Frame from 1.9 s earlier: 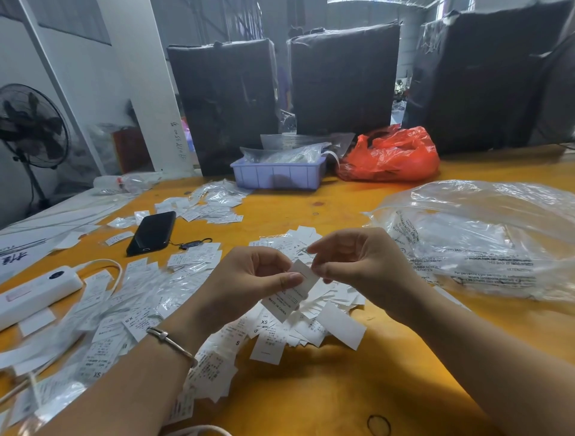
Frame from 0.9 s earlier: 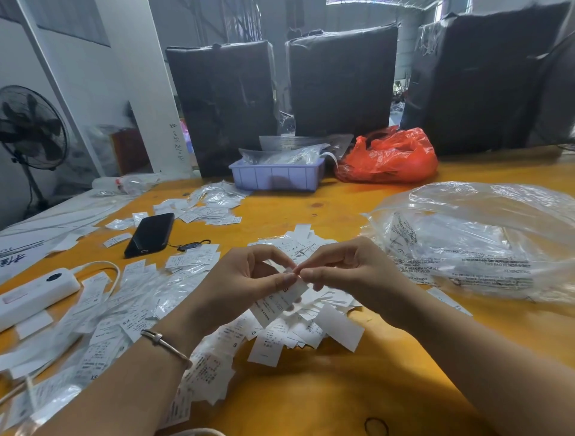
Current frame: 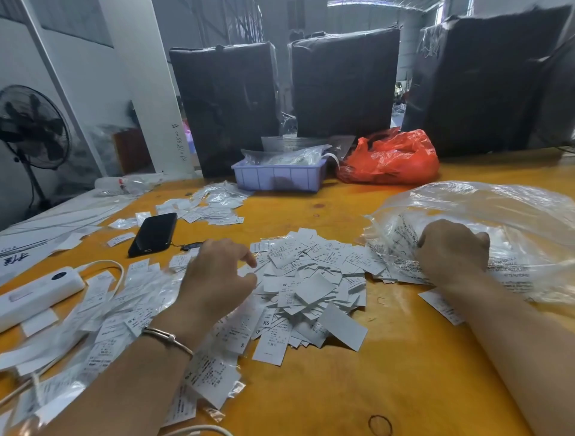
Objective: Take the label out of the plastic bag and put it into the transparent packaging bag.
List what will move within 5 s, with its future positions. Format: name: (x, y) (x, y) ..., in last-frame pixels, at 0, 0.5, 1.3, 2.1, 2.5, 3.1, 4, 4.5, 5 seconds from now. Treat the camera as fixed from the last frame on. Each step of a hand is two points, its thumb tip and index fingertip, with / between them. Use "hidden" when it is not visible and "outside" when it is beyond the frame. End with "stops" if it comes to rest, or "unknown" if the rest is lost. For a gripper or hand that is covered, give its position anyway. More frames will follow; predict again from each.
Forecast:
white printed label: (314, 289) (320, 291) (304, 282) (307, 276) (308, 277) (307, 269) (322, 286) (321, 277) (312, 269)
small clear packaging bag: hidden hidden hidden hidden hidden hidden (296, 271) (293, 251) (305, 284)
left hand: (255, 270)/(258, 260) (311, 299)/(317, 283) (301, 282)/(301, 280) (310, 279)/(313, 276) (314, 282)/(313, 275) (307, 278)/(310, 276) (314, 291)/(309, 240) (302, 266)/(291, 224) (310, 282)/(307, 281)
right hand: (430, 246)/(428, 249) (433, 240)/(428, 241) (433, 240)/(424, 240) (325, 277)/(327, 274) (331, 280)/(323, 277) (306, 274)/(318, 277) (313, 279)/(315, 285) (314, 250)/(310, 282) (306, 285)/(323, 290)

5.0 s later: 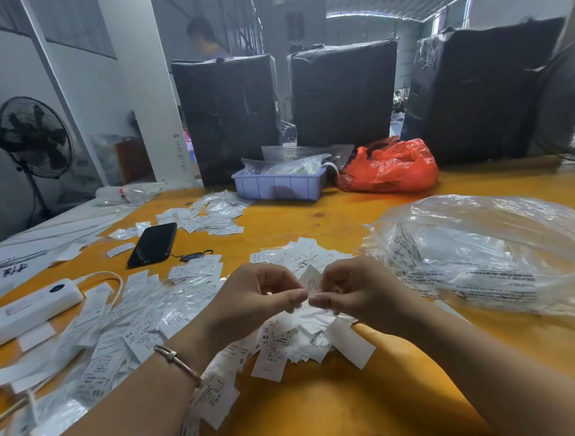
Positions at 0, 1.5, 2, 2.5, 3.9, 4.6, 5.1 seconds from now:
white printed label: (312, 281) (340, 238) (343, 236) (331, 262) (291, 300) hidden hidden
small clear packaging bag: (305, 298) (300, 287) (299, 287) (296, 286) (291, 299) hidden hidden
left hand: (310, 295)/(307, 295) (302, 286)/(301, 281) (305, 289)/(293, 285) (303, 287)/(290, 283) (304, 288)/(302, 289) (252, 273)/(251, 280) (287, 289)/(284, 271)
right hand: (306, 298)/(323, 303) (334, 254)/(341, 206) (339, 246)/(347, 241) (331, 270)/(339, 262) (307, 286)/(300, 281) (377, 242)/(365, 247) (434, 256)/(437, 252)

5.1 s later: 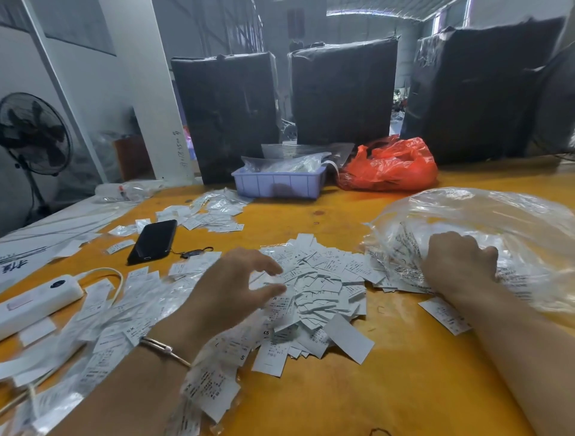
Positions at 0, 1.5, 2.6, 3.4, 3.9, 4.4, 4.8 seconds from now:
white printed label: hidden (302, 282) (318, 252) (309, 258) (312, 261) (321, 251) (345, 227)
small clear packaging bag: hidden (327, 272) (295, 275) (307, 289) (306, 287) (303, 283) (302, 274)
left hand: (287, 285)/(284, 268) (294, 272)/(293, 273) (299, 278)/(289, 250) (310, 301)/(312, 299) (314, 288)/(309, 295) (304, 293)/(305, 294) (301, 286)/(301, 281)
right hand: (433, 253)/(436, 249) (329, 272)/(334, 243) (320, 254)/(312, 271) (304, 276)/(311, 284) (310, 283)/(318, 287) (324, 247)/(326, 273) (341, 238)/(353, 204)

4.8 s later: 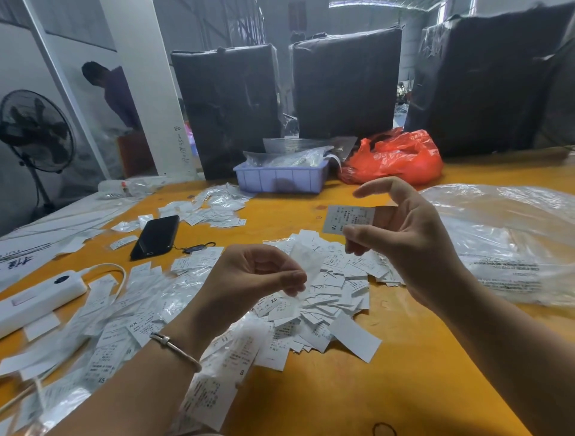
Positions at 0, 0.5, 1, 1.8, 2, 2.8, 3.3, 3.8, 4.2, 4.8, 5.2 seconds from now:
white printed label: (348, 220) (332, 235) (324, 262) (306, 278) (305, 275) (295, 300) hidden hidden hidden hidden hidden
small clear packaging bag: (304, 268) (304, 268) (304, 278) (305, 280) (304, 278) (295, 297) hidden hidden hidden hidden hidden
left hand: (303, 280)/(303, 276) (304, 279)/(304, 276) (309, 287)/(308, 290) (308, 280)/(308, 285) (309, 279)/(307, 285) (305, 281)/(308, 270) (213, 285)/(224, 296) (299, 278)/(293, 264) (320, 312)/(318, 288) (297, 283)/(297, 283) (300, 275)/(299, 271)
right hand: (344, 232)/(355, 197) (331, 246)/(332, 220) (337, 246)/(319, 240) (318, 259)/(311, 256) (323, 260)/(317, 252) (312, 269)/(313, 259) (431, 241)/(432, 228) (450, 248)/(442, 252) (432, 223)/(429, 233) (356, 253)/(333, 250) (317, 278)/(321, 278)

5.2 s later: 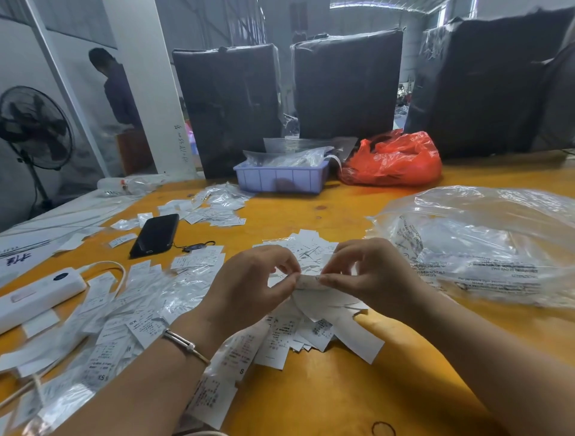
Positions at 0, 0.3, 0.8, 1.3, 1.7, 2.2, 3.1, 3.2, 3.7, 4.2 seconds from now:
white printed label: (311, 283) (314, 283) (300, 246) (320, 269) (317, 269) (321, 271) (340, 243) (335, 249) (341, 234) (334, 229)
small clear packaging bag: hidden hidden (345, 243) (315, 284) (313, 270) (310, 252) (303, 254) (306, 257) (311, 279) (313, 280)
left hand: (300, 274)/(300, 270) (319, 274)/(311, 251) (298, 252)/(299, 251) (309, 273)/(314, 274) (305, 276)/(308, 277) (308, 276)/(313, 272) (305, 277)/(302, 241) (306, 277)/(307, 261) (312, 279)/(312, 278) (315, 283)/(314, 278)
right hand: (318, 278)/(321, 278) (325, 265)/(323, 265) (337, 258)/(334, 212) (323, 278)/(314, 232) (329, 260)/(326, 236) (328, 261)/(330, 252) (338, 246)/(338, 203) (338, 249)/(318, 237) (332, 243)/(324, 231) (329, 231)/(334, 195)

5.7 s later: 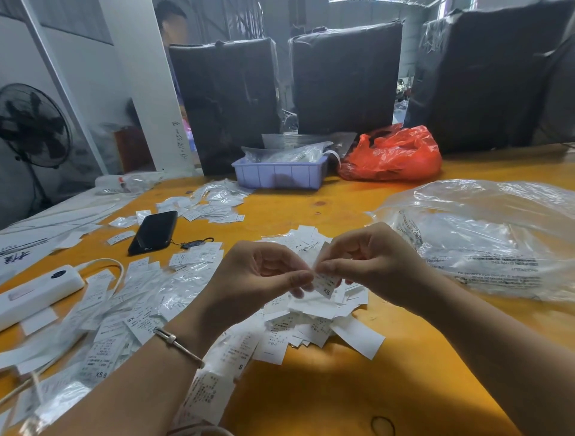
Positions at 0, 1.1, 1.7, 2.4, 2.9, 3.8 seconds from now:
white printed label: (325, 273) (326, 265) (309, 272) (280, 289) hidden hidden
small clear packaging bag: (310, 276) (309, 281) (308, 273) (280, 287) hidden hidden
left hand: (313, 280)/(308, 277) (312, 283)/(311, 277) (310, 276)/(311, 272) (291, 264)/(294, 266) (232, 266)/(238, 279) (294, 270)/(292, 255)
right hand: (319, 266)/(316, 269) (328, 256)/(319, 257) (325, 256)/(315, 250) (398, 239)/(402, 248) (432, 246)/(431, 249) (371, 233)/(366, 222)

